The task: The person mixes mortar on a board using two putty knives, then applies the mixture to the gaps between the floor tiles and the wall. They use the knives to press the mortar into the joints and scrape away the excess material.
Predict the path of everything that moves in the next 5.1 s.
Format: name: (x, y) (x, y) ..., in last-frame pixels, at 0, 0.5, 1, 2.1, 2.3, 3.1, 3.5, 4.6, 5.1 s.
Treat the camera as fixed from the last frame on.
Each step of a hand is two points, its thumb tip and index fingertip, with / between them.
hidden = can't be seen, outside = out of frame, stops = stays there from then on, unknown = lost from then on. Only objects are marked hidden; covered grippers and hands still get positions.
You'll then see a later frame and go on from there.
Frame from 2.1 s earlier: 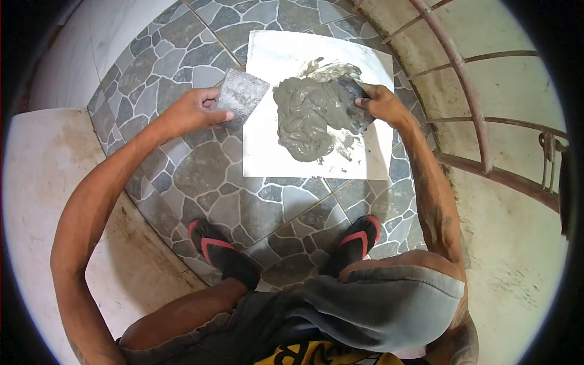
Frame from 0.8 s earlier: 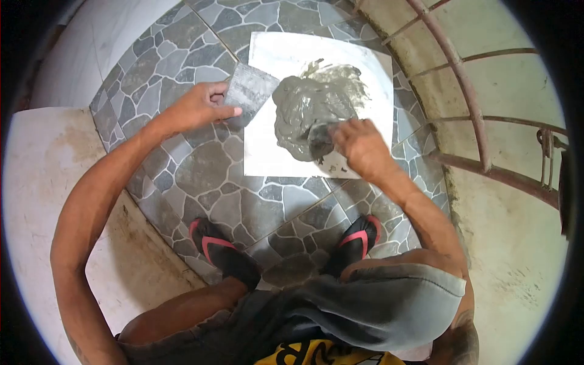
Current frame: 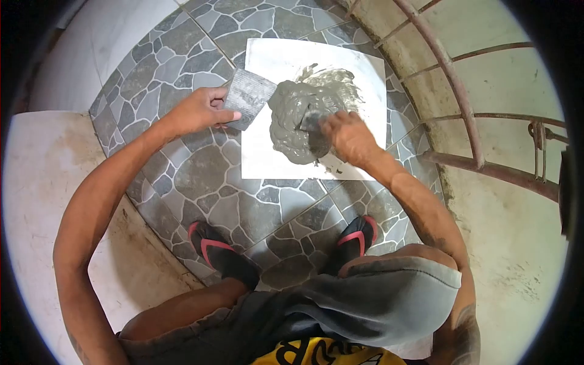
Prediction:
small silver putty knife: (247, 98) (245, 98) (232, 98) (244, 96) (241, 103) (241, 105) (242, 105) (247, 104) (249, 104)
wide putty knife with dark grip: (315, 122) (312, 118) (326, 76) (309, 119) (316, 117) (314, 99) (320, 102) (350, 137) (319, 145)
left hand: (242, 112)/(240, 107) (238, 114)/(237, 109) (224, 116)/(221, 114) (237, 112)/(237, 106) (231, 120)/(231, 112) (236, 120)/(236, 114) stops
right hand: (333, 134)/(327, 128) (331, 131)/(326, 125) (331, 70)/(321, 63) (326, 133)/(315, 119) (338, 130)/(328, 117) (338, 108)/(329, 101) (345, 119)/(333, 107) (361, 142)/(364, 138) (330, 142)/(325, 140)

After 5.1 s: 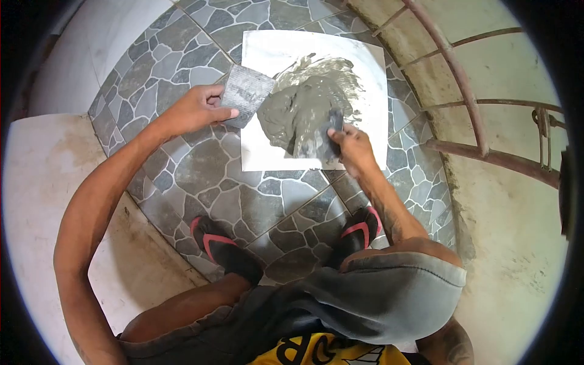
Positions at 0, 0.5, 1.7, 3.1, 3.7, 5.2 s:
small silver putty knife: (245, 95) (246, 94) (244, 95) (320, 124) (317, 125) (304, 105)
wide putty knife with dark grip: (319, 134) (318, 114) (351, 165) (362, 138) (350, 133) (351, 137)
left hand: (236, 112)/(236, 105) (236, 111)/(235, 105) (237, 110)/(237, 104) (316, 110)/(328, 123) (311, 112)/(319, 123) (305, 92)/(314, 105)
right hand: (330, 131)/(326, 129) (329, 135)/(321, 121) (363, 174)/(365, 172) (371, 156)/(371, 132) (368, 157)/(362, 131) (377, 168)/(371, 137)

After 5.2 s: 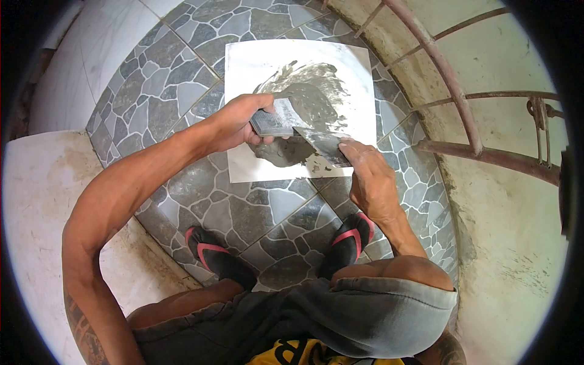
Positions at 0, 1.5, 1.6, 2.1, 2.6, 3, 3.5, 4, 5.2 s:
small silver putty knife: (276, 119) (268, 128) (270, 131) (287, 137) (272, 121) (281, 116) (274, 114) (278, 123) (276, 117)
wide putty knife with dark grip: (327, 147) (339, 126) (341, 128) (325, 132) (342, 158) (362, 110) (318, 136) (326, 143) (324, 144)
left hand: (275, 106)/(288, 117) (261, 118)/(267, 123) (265, 121)/(270, 128) (279, 120)/(290, 132) (259, 103)/(267, 118) (267, 101)/(277, 113) (274, 94)/(290, 102) (276, 106)/(288, 118) (277, 101)/(282, 114)
right hand: (358, 176)/(345, 145) (354, 124)/(343, 115) (354, 121)/(344, 114) (336, 123)/(322, 124) (348, 146)/(335, 142) (374, 127)/(369, 114) (332, 155)/(328, 133) (352, 163)/(338, 136) (360, 171)/(347, 145)

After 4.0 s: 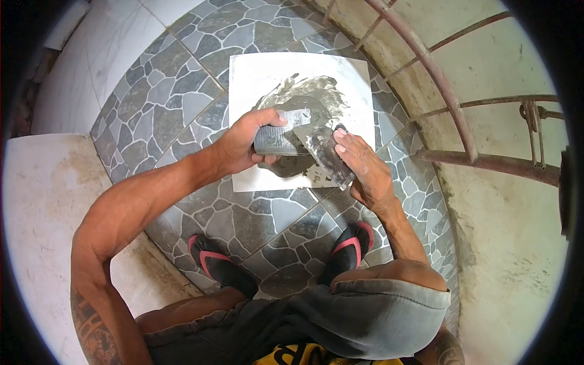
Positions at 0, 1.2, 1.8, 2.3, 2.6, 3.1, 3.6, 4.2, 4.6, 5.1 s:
small silver putty knife: (282, 134) (280, 129) (278, 143) (296, 127) (297, 120) (285, 118) (282, 114) (272, 120) (274, 123) (273, 125)
wide putty knife with dark grip: (327, 153) (325, 154) (326, 135) (324, 134) (321, 133) (359, 148) (343, 141) (352, 186) (328, 181) (308, 183)
left hand: (281, 118)/(292, 130) (282, 114)/(286, 126) (273, 129)/(275, 138) (280, 132)/(287, 122) (283, 125)/(289, 116) (268, 120)/(284, 109) (267, 123)/(279, 106) (262, 126)/(269, 107) (263, 127)/(270, 110) (262, 129)/(268, 112)
right hand: (352, 173)/(338, 147) (359, 180)/(346, 155) (355, 157)/(343, 136) (348, 144)/(336, 132) (353, 143)/(338, 129) (374, 160)/(374, 156) (354, 146)/(355, 137) (360, 191)/(358, 185) (337, 188)/(338, 184) (313, 186)/(313, 191)

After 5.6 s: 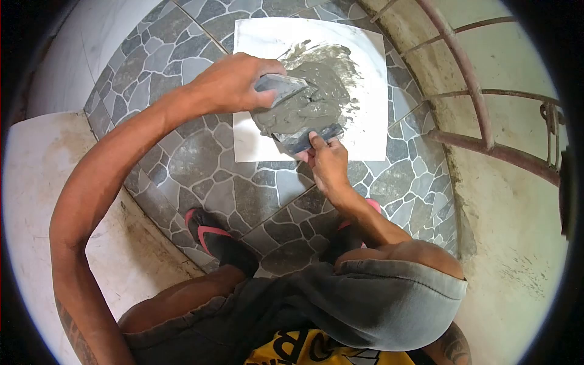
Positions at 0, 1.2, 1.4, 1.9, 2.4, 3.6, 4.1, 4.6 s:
small silver putty knife: (279, 89) (287, 102) (292, 96) (290, 90) (296, 90) (287, 91) (283, 85) (274, 82)
wide putty knife with dark grip: (306, 131) (358, 91) (346, 99) (334, 107) (342, 116) (324, 106) (329, 88) (351, 105)
left hand: (270, 94)/(278, 75) (276, 89)/(280, 96) (279, 85)/(282, 93) (283, 78)/(288, 83) (283, 77)/(290, 83) (283, 75)/(284, 86) (282, 68)/(279, 76) (272, 68)/(269, 75)
right hand: (313, 131)/(310, 133) (354, 112)/(353, 115) (351, 122)/(351, 102) (351, 138)/(344, 106) (354, 143)/(350, 112) (357, 139)/(347, 119) (355, 117)/(355, 102) (360, 109)/(358, 109)

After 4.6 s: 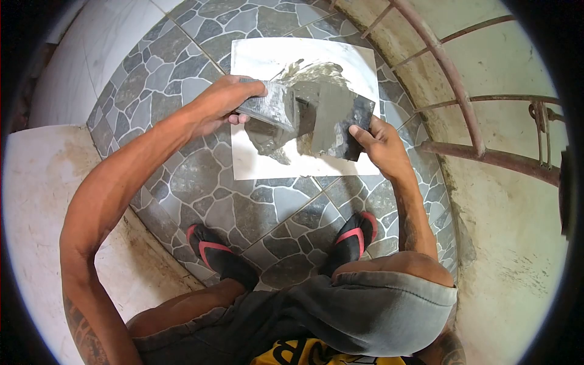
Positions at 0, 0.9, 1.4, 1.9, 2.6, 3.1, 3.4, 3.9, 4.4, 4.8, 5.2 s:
small silver putty knife: (268, 105) (281, 130) (278, 124) (276, 99) (281, 104) (273, 106) (271, 112) (287, 110) (287, 108) (291, 89) (289, 98)
wide putty knife with dark grip: (342, 123) (329, 129) (329, 158) (360, 147) (339, 127) (320, 117) (331, 109) (317, 112) (325, 124) (370, 123) (374, 115)
left hand: (266, 91)/(263, 98) (279, 111)/(284, 122) (272, 106)/(279, 113) (267, 80)/(272, 87) (274, 85)/(279, 92) (262, 91)/(263, 99) (260, 99)/(264, 107) (276, 99)/(283, 105) (279, 92)/(285, 99) (275, 75)/(281, 83) (273, 90)/(281, 93)
right hand: (350, 127)/(349, 127) (342, 120)/(326, 122) (336, 146)/(322, 146) (371, 149)/(366, 148) (346, 127)/(345, 133) (323, 127)/(331, 125) (337, 121)/(343, 126) (333, 148)/(328, 117) (350, 155)/(340, 127) (374, 144)/(372, 135) (389, 130)/(383, 117)

